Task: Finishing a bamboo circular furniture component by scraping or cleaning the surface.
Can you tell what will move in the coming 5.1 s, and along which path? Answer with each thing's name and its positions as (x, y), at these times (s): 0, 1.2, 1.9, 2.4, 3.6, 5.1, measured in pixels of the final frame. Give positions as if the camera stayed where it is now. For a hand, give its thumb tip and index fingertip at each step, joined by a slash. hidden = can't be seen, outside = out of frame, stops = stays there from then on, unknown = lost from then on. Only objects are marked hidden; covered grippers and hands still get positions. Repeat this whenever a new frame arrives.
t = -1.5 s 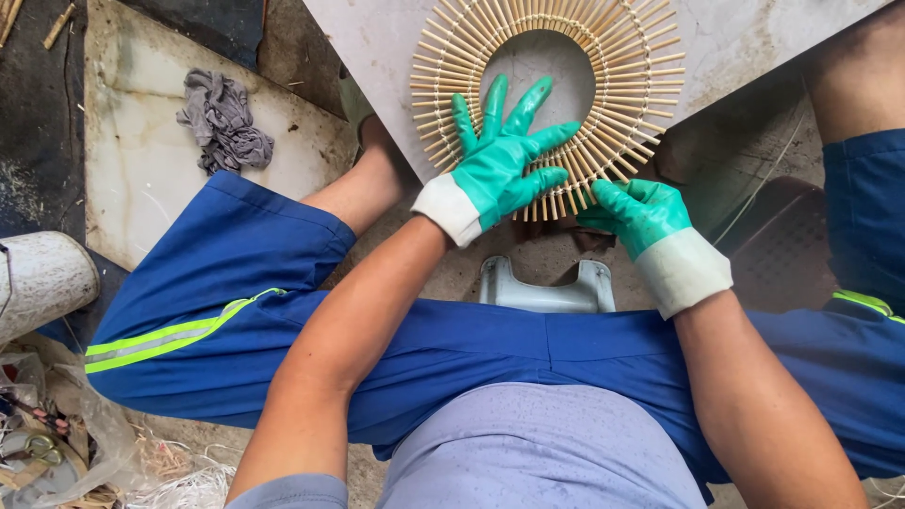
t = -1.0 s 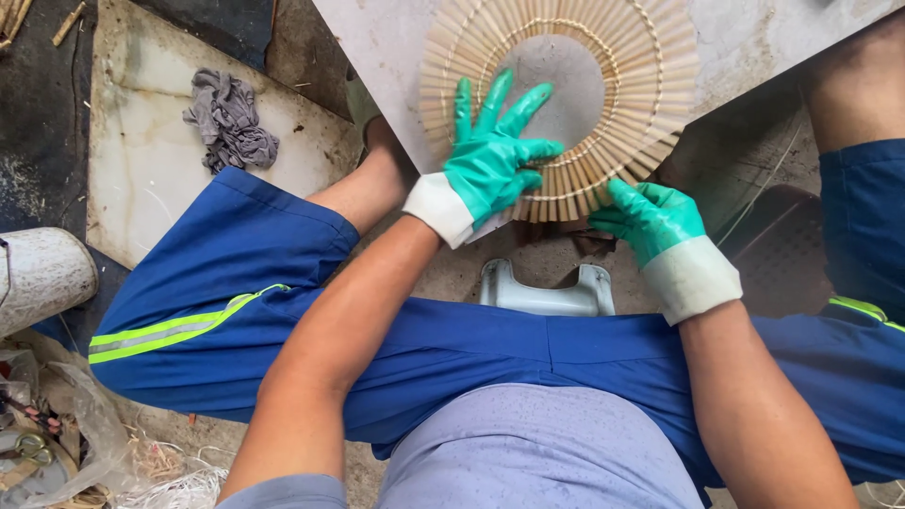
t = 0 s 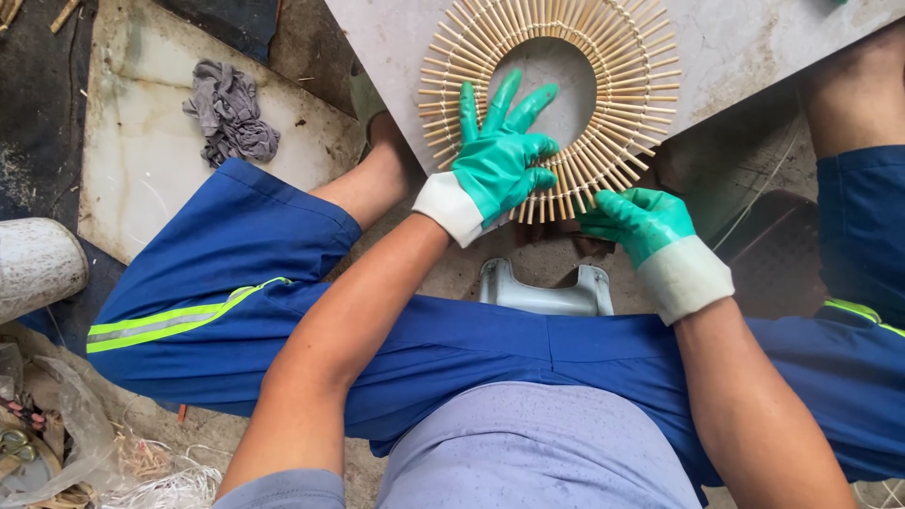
left hand: (554, 185)/(558, 158) (568, 183)/(573, 122) (573, 183)/(577, 126) (565, 192)/(565, 146) (569, 188)/(576, 132) (568, 184)/(579, 130)
right hand: (607, 197)/(596, 199) (596, 193)/(589, 193) (602, 198)/(592, 200) (610, 200)/(604, 199) (623, 186)/(611, 185) (621, 183)/(614, 185)

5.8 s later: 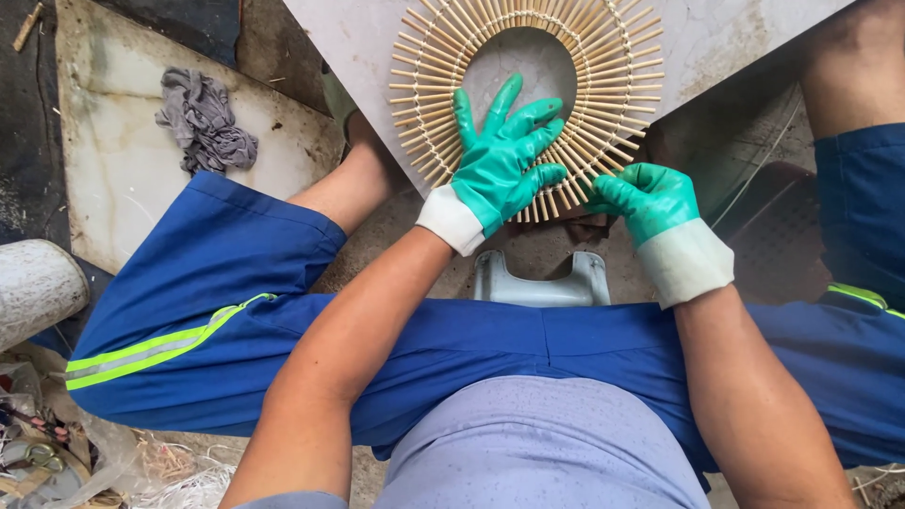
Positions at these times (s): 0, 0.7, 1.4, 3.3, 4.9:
woven bamboo stick ring: (525, 85) (543, 88) (539, 86) (518, 66) (535, 66)
left hand: (560, 177)/(560, 123) (568, 187)/(568, 137) (563, 182)/(570, 131) (426, 9)/outside (458, 80)/outside
right hand: (602, 181)/(601, 183) (606, 193)/(595, 192) (606, 188)/(593, 190) outside outside

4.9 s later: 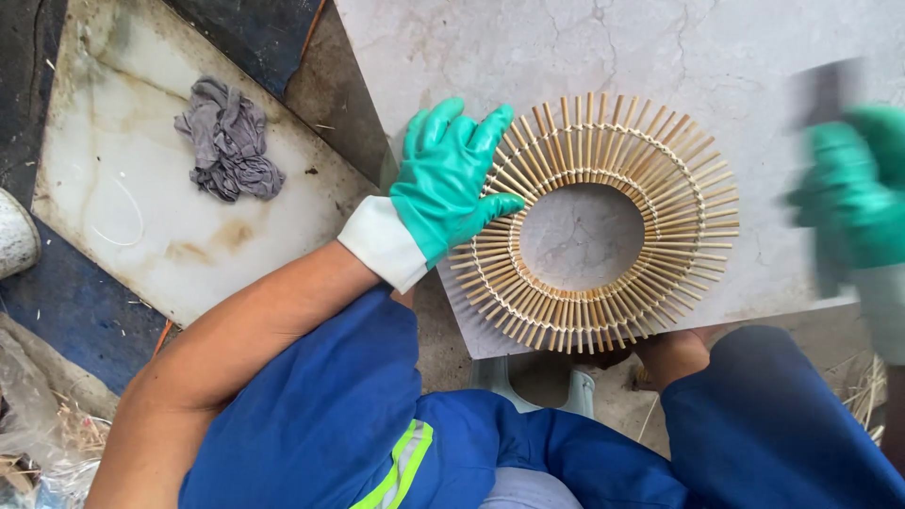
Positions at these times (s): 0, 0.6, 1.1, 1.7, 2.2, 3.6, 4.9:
woven bamboo stick ring: (587, 228) (592, 242) (593, 247) (590, 250) (589, 250) (588, 246) (586, 242)
green-handled scraper knife: (829, 127) (605, 213) (601, 218) (607, 220) (612, 220) (599, 215) (597, 210)
left hand: (512, 209)/(503, 110) (552, 225)/(552, 102) (554, 218)/(554, 108) (552, 221)/(555, 110) (550, 218)/(564, 109) (540, 218)/(553, 115) (536, 220)/(544, 104)
right hand: (759, 153)/(766, 143) (600, 229)/(598, 229) (599, 232)/(593, 232) (608, 234)/(599, 235) (605, 232)/(598, 235) (600, 227)/(591, 231) (593, 224)/(588, 227)

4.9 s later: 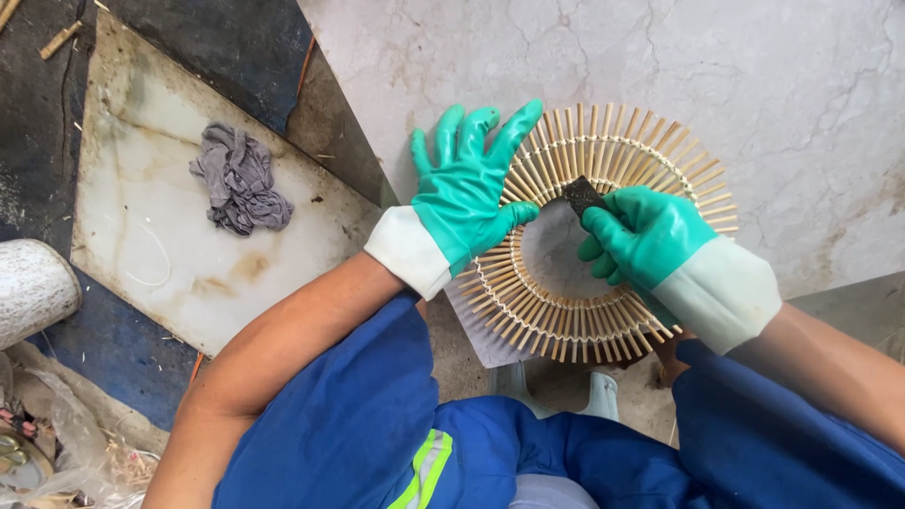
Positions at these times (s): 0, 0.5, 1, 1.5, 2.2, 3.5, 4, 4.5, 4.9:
green-handled scraper knife: (588, 204) (592, 207) (593, 207) (588, 201) (593, 196) (596, 201) (598, 203) (601, 198) (604, 193)
left hand: (533, 220)/(529, 106) (538, 217)/(519, 98) (534, 215)/(526, 106) (531, 214)/(538, 109) (533, 220)/(536, 109) (537, 222)/(550, 107) (543, 221)/(538, 106) (543, 214)/(545, 98) (542, 214)/(537, 91)

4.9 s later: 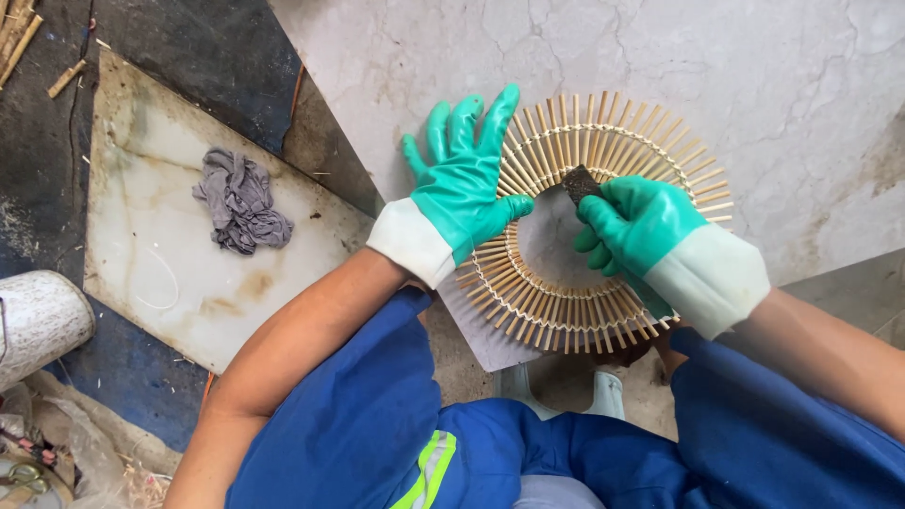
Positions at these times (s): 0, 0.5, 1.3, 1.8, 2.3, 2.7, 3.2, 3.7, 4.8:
woven bamboo stick ring: (583, 226) (574, 239) stops
green-handled scraper knife: (587, 192) (574, 210) (570, 211) (571, 210) (576, 206) (571, 207) (580, 206) (575, 209) (567, 211)
left hand: (529, 217)/(512, 101) (523, 233)/(495, 119) (520, 233)/(503, 124) (518, 232)/(503, 122) (519, 233)/(488, 113) (526, 216)/(512, 112) (523, 219)/(514, 116) (520, 226)/(497, 114) (520, 227)/(504, 124)
right hand: (587, 209)/(582, 216) (577, 224)/(572, 227) (571, 222)/(568, 228) (574, 222)/(570, 227) (577, 221)/(574, 230) (570, 219)/(568, 225) (578, 218)/(575, 224) (576, 221)/(573, 226) (566, 223)/(567, 229)

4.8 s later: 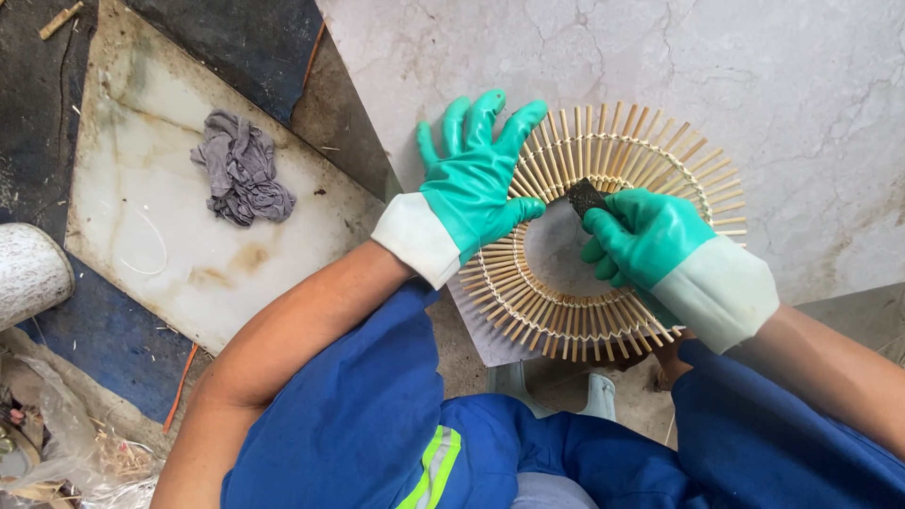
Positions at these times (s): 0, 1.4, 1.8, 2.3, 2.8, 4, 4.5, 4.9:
left hand: (539, 218)/(536, 108) (537, 212)/(529, 105) (528, 129)/(537, 106) (522, 122)/(531, 111) (530, 157)/(540, 103) (544, 213)/(533, 96) (542, 213)/(537, 97) (530, 212)/(519, 106)

